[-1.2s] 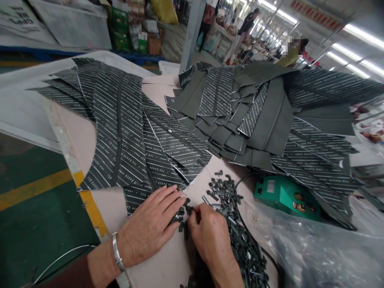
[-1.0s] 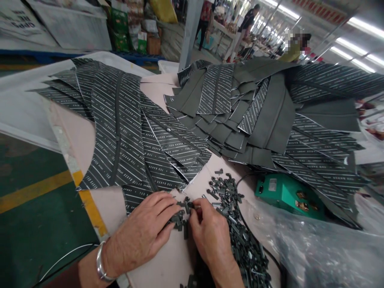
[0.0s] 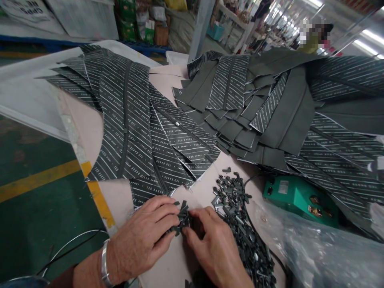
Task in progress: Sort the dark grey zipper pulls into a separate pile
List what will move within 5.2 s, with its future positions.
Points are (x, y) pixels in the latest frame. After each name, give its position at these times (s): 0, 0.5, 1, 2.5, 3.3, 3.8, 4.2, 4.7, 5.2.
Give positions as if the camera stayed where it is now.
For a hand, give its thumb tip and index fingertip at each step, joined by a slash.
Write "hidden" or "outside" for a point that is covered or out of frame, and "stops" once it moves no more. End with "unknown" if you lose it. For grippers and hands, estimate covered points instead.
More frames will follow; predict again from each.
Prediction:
small pile of dark grey zipper pulls: (182, 218) (179, 219) (178, 219) (176, 220) (170, 219) (168, 215) (170, 218) (167, 219) (162, 215)
left hand: (170, 225)/(181, 227) (168, 225)/(175, 232) (165, 226)/(173, 233) (164, 230)/(169, 239) (160, 233)/(165, 240) (159, 234)/(163, 242) (160, 234)/(164, 241) (158, 235)/(161, 245) (160, 236)/(161, 245)
right hand: (193, 224)/(190, 214) (198, 220)/(194, 223) (197, 215)/(193, 203) (202, 224)/(193, 220) (196, 214)/(191, 215) (181, 204)/(173, 201) (190, 205)/(184, 205) (182, 212)/(171, 205) (172, 201)/(163, 196)

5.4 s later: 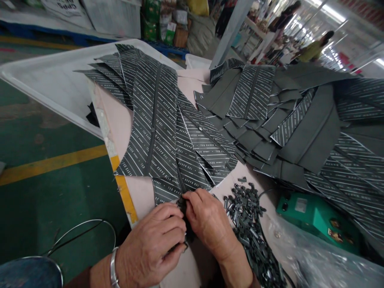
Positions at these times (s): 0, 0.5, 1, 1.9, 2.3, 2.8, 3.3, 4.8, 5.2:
small pile of dark grey zipper pulls: (185, 216) (190, 224) (191, 228) (190, 233) (186, 236) (184, 237) (181, 238) (177, 228) (177, 228)
left hand: (183, 237)/(184, 248) (183, 235)/(186, 247) (182, 236)/(184, 248) (182, 231)/(186, 241) (176, 223)/(185, 229) (175, 221)/(185, 224) (175, 219)/(184, 221) (166, 215)/(182, 211) (168, 215)/(180, 208)
right hand: (191, 203)/(182, 200) (199, 213)/(194, 205) (225, 215)/(224, 206) (226, 216)/(224, 216) (199, 237)/(193, 231) (209, 229)/(207, 232) (180, 255)/(181, 244) (194, 215)/(187, 210) (216, 221)/(211, 221)

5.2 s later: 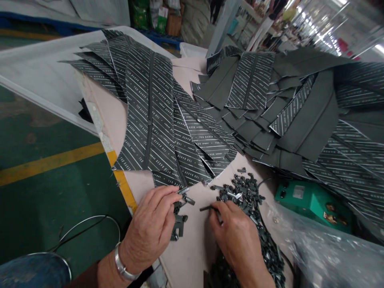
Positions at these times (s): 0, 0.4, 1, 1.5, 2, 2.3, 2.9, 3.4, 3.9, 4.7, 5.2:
small pile of dark grey zipper pulls: (179, 218) (178, 220) (176, 216) (175, 223) (174, 223) (174, 222) (173, 220) (171, 219) (170, 219) (168, 217) (170, 213)
left hand: (169, 207)/(181, 199) (167, 206)/(180, 199) (163, 207)/(180, 198) (165, 208)/(181, 200) (165, 206)/(182, 199) (166, 205)/(182, 199) (166, 204)/(179, 198) (163, 203)/(175, 195) (169, 242)/(168, 206) (145, 239)/(164, 215) (142, 228)/(162, 213)
right hand: (217, 211)/(212, 210) (195, 205)/(189, 203) (181, 228)/(179, 211) (203, 224)/(196, 214) (210, 215)/(207, 210) (178, 240)/(177, 226) (197, 229)/(191, 235) (178, 243)/(176, 229) (184, 234)/(180, 237) (163, 249)/(163, 236) (162, 247)/(159, 243)

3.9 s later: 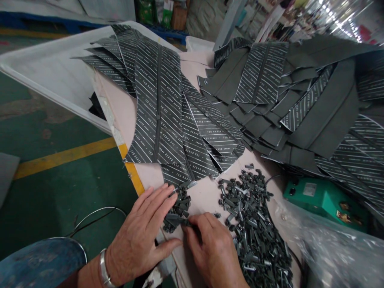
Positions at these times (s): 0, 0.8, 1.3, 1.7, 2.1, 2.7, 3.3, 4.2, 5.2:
small pile of dark grey zipper pulls: (178, 210) (177, 208) (178, 204) (178, 204) (178, 204) (178, 204) (181, 203) (182, 206) (179, 202)
left hand: (177, 232)/(177, 198) (156, 227)/(173, 205) (153, 217)/(172, 203) (154, 218)/(171, 207) (158, 218)/(169, 213) (157, 240)/(178, 228) (176, 211)/(180, 199) (176, 211)/(182, 206) (165, 214)/(177, 203)
right hand: (192, 225)/(188, 228) (173, 237)/(172, 226) (171, 236)/(168, 232) (186, 241)/(178, 241) (173, 240)/(174, 229) (195, 240)/(192, 230) (206, 232)/(208, 231) (193, 215)/(187, 213) (193, 217)/(187, 218)

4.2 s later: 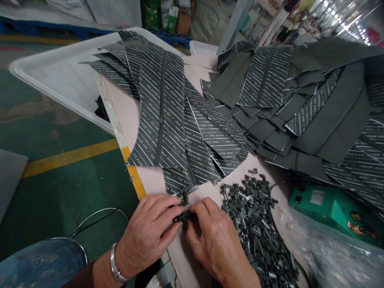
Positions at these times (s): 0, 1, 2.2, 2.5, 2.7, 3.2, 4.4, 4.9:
small pile of dark grey zipper pulls: (184, 211) (180, 207) (177, 207) (176, 205) (176, 205) (176, 207) (177, 205) (174, 209)
left hand: (177, 217)/(183, 212) (166, 219)/(178, 209) (160, 215)/(175, 204) (159, 215)/(175, 205) (160, 215)/(175, 204) (160, 215)/(175, 204) (159, 215)/(175, 204) (162, 213)/(175, 203)
right hand: (195, 221)/(189, 218) (195, 223)/(189, 223) (183, 221)/(176, 211) (184, 219)/(173, 211) (184, 219)/(174, 211) (186, 221)/(181, 202) (201, 220)/(189, 205) (182, 222)/(174, 203)

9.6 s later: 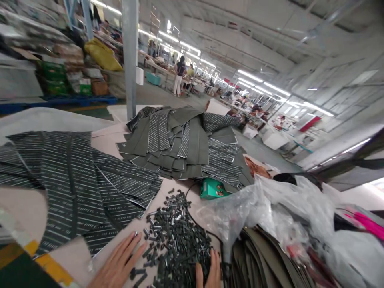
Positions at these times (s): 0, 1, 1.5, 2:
right hand: (202, 263)/(212, 250) (191, 247)/(200, 233) (199, 255)/(208, 241) outside/(186, 265)

